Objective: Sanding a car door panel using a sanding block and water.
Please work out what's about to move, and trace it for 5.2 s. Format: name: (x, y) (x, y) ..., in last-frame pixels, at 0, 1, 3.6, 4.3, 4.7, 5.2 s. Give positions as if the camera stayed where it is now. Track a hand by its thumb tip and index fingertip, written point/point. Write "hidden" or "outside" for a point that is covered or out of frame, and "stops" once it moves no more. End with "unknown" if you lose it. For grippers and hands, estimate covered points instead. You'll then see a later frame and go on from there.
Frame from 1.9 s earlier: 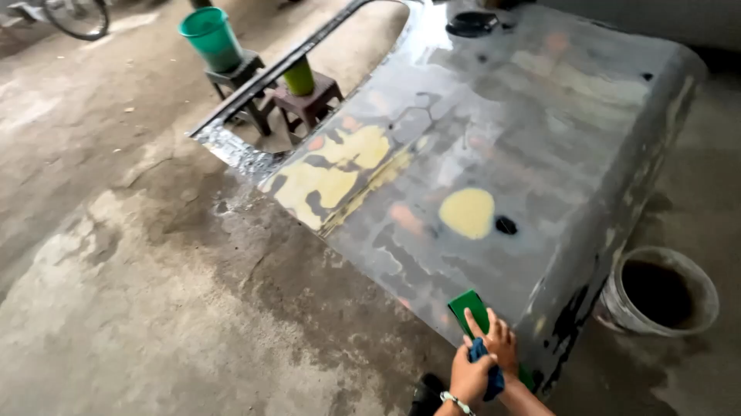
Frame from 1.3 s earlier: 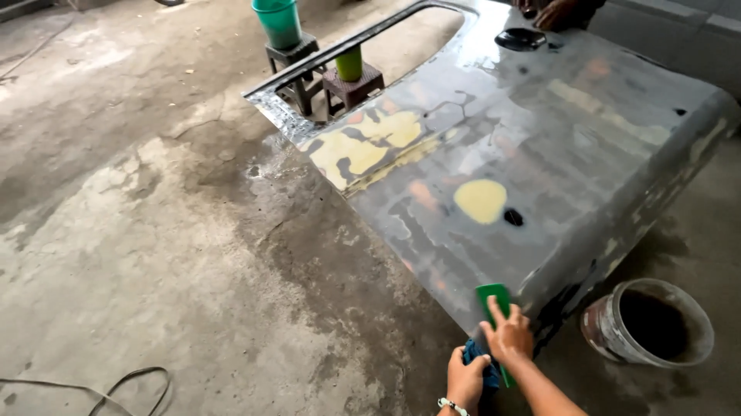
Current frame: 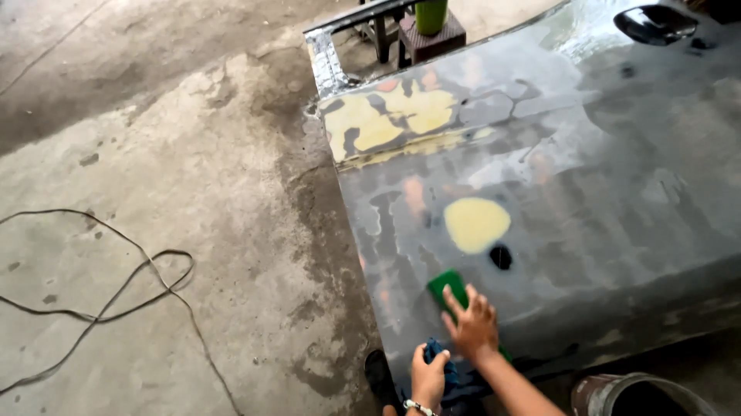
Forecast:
green sanding block: (469, 321) (482, 296) (518, 312) (558, 298) (552, 315) (560, 333)
blue cloth rag: (438, 361) (432, 358) (471, 337) (536, 299) (487, 288) (501, 298)
left hand: (445, 352)/(437, 346) (438, 349)/(429, 344) (489, 332)/(476, 332) (567, 299)/(546, 295) (503, 294)/(483, 285) (513, 300)/(500, 288)
right hand: (446, 315)/(446, 287) (455, 300)/(456, 273) (489, 302)/(499, 274) (530, 281)/(551, 273) (522, 305)/(534, 277) (527, 323)/(541, 294)

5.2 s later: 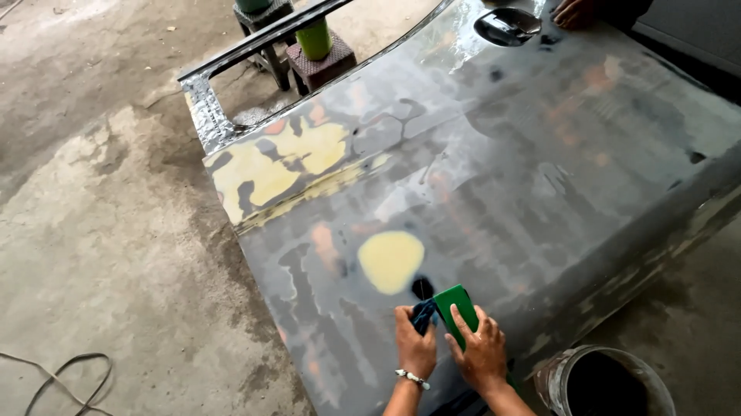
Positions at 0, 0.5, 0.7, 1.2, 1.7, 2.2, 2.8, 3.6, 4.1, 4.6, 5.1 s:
green sanding block: (475, 341) (449, 355) (449, 355) (449, 355) (449, 355) (441, 346) (443, 341) (450, 330) (448, 329) (440, 299) (436, 288)
blue cloth rag: (423, 317) (419, 330) (422, 342) (414, 348) (396, 335) stops
left hand: (428, 320)/(414, 312) (431, 332)/(419, 317) (430, 344)/(411, 323) (424, 347)/(407, 325) (393, 323)/(363, 299) (386, 309)/(355, 289) (388, 312)/(355, 293) (381, 319)/(348, 300) stops
right hand: (449, 336)/(453, 305) (461, 311)/(468, 288) (451, 321)/(465, 293) (454, 318)/(449, 294) (452, 298)/(453, 275) (419, 356)/(432, 309) (422, 337)/(438, 304) (418, 321)/(434, 290) (416, 320)/(434, 289) (416, 293)/(422, 267) (414, 280)/(423, 255)

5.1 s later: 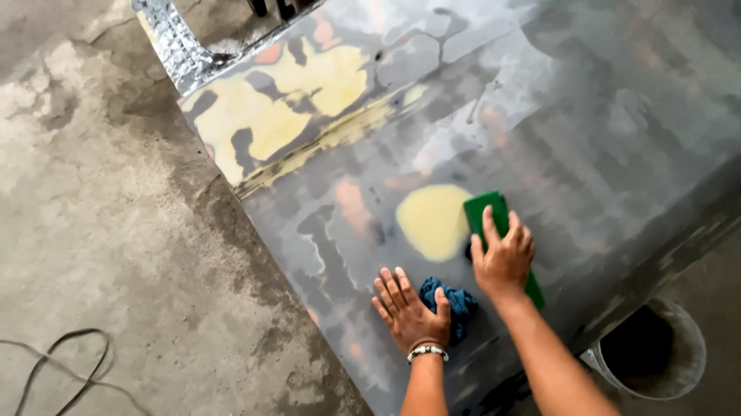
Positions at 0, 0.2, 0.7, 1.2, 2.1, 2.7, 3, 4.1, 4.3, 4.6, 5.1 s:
green sanding block: (504, 253) (493, 295) (500, 271) (505, 264) (502, 287) (504, 321) (509, 300) (551, 266) (529, 297) (545, 285) (593, 268)
right hand: (472, 244)/(484, 213) (462, 280)/(469, 248) (467, 263)/(477, 231) (473, 253)/(487, 223) (476, 269)/(492, 239) (472, 305)/(484, 274) (484, 276)/(501, 247) (518, 247)/(540, 220) (500, 273)/(521, 243) (514, 266)/(534, 236) (558, 253)/(573, 221)

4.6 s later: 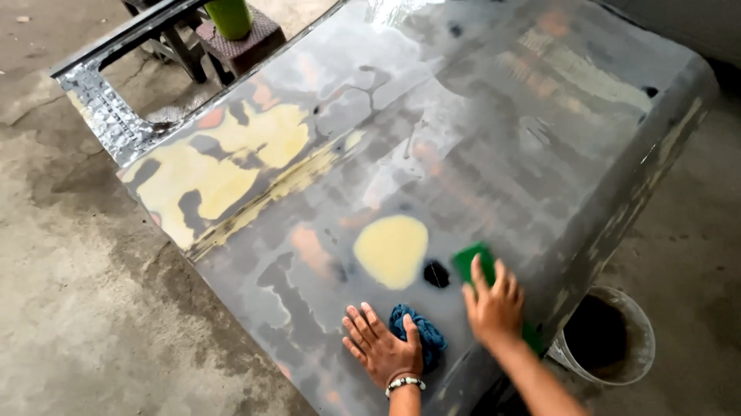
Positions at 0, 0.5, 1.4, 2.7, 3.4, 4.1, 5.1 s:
green sanding block: (498, 300) (537, 277) (551, 232) (562, 232) (542, 263) (560, 228) (540, 270)
blue cloth rag: (418, 335) (418, 335) (545, 274) (487, 289) (482, 287) (487, 285) (487, 283)
left hand: (405, 316)/(360, 304) (410, 316)/(369, 302) (559, 257)/(552, 246) (514, 287)/(489, 261) (511, 286)/(483, 261) stops
right hand: (468, 287)/(479, 256) (503, 270)/(510, 239) (517, 228)/(522, 200) (525, 231)/(526, 201) (510, 250)/(516, 218) (523, 221)/(534, 194) (509, 260)/(514, 229)

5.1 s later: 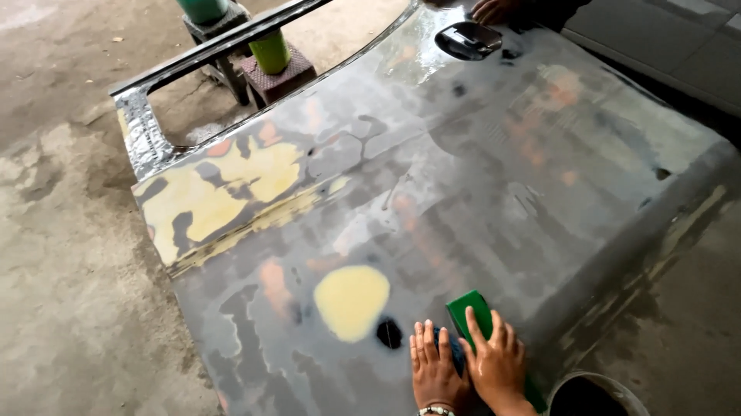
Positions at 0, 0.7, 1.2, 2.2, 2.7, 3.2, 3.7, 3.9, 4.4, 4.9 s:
green sanding block: (494, 351) (514, 322) (490, 343) (494, 295) (517, 322) (519, 328) (551, 318) (558, 277) (547, 282) (552, 291)
blue cloth rag: (448, 351) (447, 352) (447, 357) (448, 354) (445, 350) (444, 349) (484, 328) (503, 307) (501, 303) (502, 301)
left hand: (464, 357)/(441, 328) (464, 361)/(440, 328) (461, 359)/(440, 329) (463, 361)/(443, 329) (462, 359)/(442, 328) (461, 357)/(441, 327) (492, 333)/(477, 311) (511, 307)/(497, 289) stops
right hand: (466, 333)/(475, 301) (483, 305)/(496, 277) (461, 320)/(469, 290) (461, 289)/(469, 260) (486, 305)/(496, 276) (493, 311)/(502, 280) (517, 299)/(522, 267) (523, 273)/(528, 242) (514, 275)/(515, 245) (518, 281)/(519, 250)

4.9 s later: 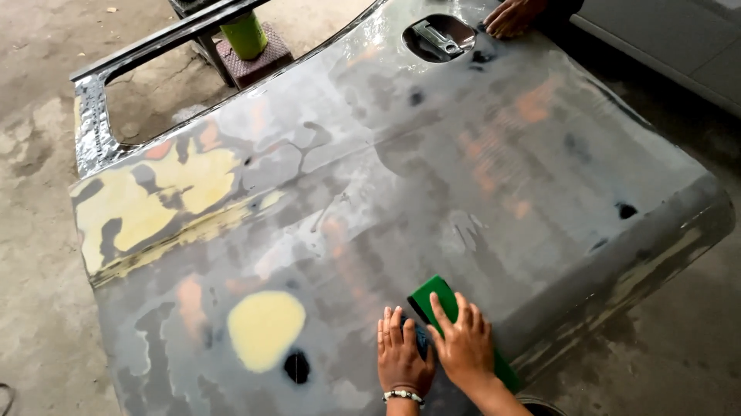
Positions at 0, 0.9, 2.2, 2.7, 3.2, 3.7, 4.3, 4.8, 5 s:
green sanding block: (465, 337) (475, 331) (476, 346) (474, 350) (465, 355) (482, 351) (484, 310) (490, 332) (488, 348)
right hand: (434, 321)/(438, 287) (444, 312)/(451, 279) (436, 337)/(450, 305) (437, 341)/(447, 305) (430, 345)/(444, 300) (442, 333)/(445, 296) (443, 298)/(446, 267) (448, 318)/(453, 280) (447, 334)/(447, 294)

